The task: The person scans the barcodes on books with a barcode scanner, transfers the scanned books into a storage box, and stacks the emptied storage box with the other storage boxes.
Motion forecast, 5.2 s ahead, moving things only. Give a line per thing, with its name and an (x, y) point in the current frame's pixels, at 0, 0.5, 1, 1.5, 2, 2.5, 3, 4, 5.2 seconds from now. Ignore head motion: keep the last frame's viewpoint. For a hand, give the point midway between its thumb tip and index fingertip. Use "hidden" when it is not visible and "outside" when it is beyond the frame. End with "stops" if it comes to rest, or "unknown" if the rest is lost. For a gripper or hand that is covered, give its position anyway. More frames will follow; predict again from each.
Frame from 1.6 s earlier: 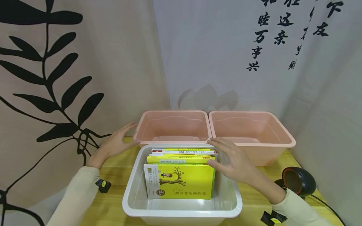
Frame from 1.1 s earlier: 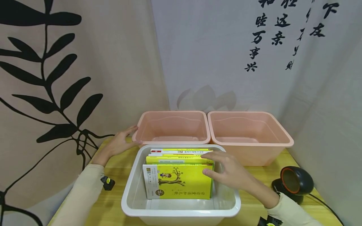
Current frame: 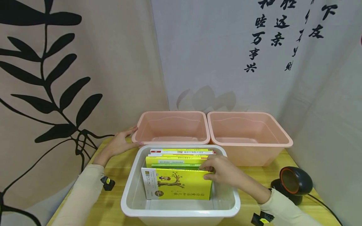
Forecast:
yellow book with tree and swing cover: (177, 184) (177, 185) (180, 181) (181, 172) (185, 160) (207, 146) (236, 139) (280, 150) (293, 188)
right hand: (198, 174) (197, 171) (200, 165) (206, 156) (214, 144) (239, 130) (271, 123) (317, 133) (316, 164)

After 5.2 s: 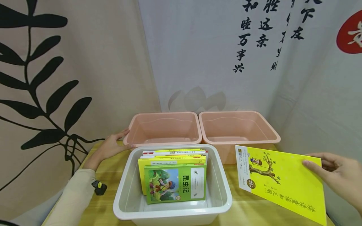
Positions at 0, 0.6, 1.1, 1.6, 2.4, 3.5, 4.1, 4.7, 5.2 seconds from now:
yellow book with tree and swing cover: (280, 181) (281, 191) (281, 190) (283, 182) (268, 139) (205, 116) (179, 115) (167, 121) (166, 131)
right hand: (300, 157) (297, 165) (298, 164) (301, 155) (300, 118) (230, 100) (201, 100) (186, 107) (182, 117)

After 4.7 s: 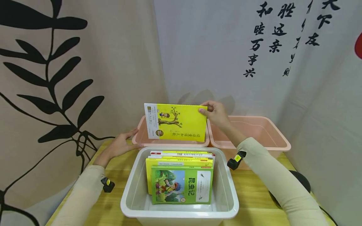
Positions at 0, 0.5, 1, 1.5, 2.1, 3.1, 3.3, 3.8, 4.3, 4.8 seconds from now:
yellow book with tree and swing cover: (176, 122) (175, 132) (173, 136) (176, 137) (175, 142) stops
right hand: (196, 109) (191, 119) (187, 125) (188, 127) (197, 120) (203, 153) (202, 159) (200, 168) (197, 172) (196, 174)

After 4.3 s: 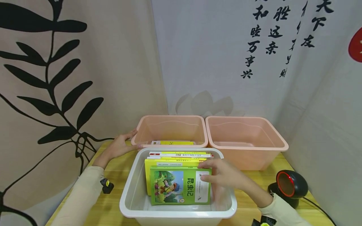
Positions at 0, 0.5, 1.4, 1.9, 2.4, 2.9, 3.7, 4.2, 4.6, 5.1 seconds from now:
green book with cartoon child cover: (180, 186) (181, 187) (180, 191) (179, 192) (183, 187) (184, 180) (187, 161) (198, 152) (215, 148) (242, 149)
right hand: (196, 172) (194, 174) (197, 181) (193, 178) (192, 170) (195, 161) (206, 142) (220, 134) (238, 129) (266, 130)

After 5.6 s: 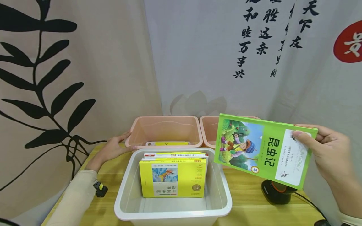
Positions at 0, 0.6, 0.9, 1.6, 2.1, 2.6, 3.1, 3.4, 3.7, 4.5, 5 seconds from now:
green book with cartoon child cover: (264, 149) (276, 167) (278, 176) (280, 190) (283, 194) (279, 191) (275, 175) (273, 166) (269, 150) (238, 126) (211, 118)
right hand: (290, 131) (300, 147) (298, 154) (291, 170) (294, 173) (292, 170) (292, 155) (292, 146) (288, 131) (256, 107) (228, 100)

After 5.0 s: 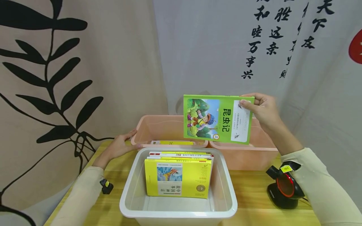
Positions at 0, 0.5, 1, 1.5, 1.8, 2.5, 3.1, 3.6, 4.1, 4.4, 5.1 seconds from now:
green book with cartoon child cover: (218, 119) (192, 118) (179, 121) (175, 129) (172, 133) (173, 138) (176, 142) stops
right hand: (236, 101) (209, 100) (194, 105) (186, 114) (183, 119) (181, 126) (189, 123) (197, 136) (201, 150) (200, 157) (198, 164)

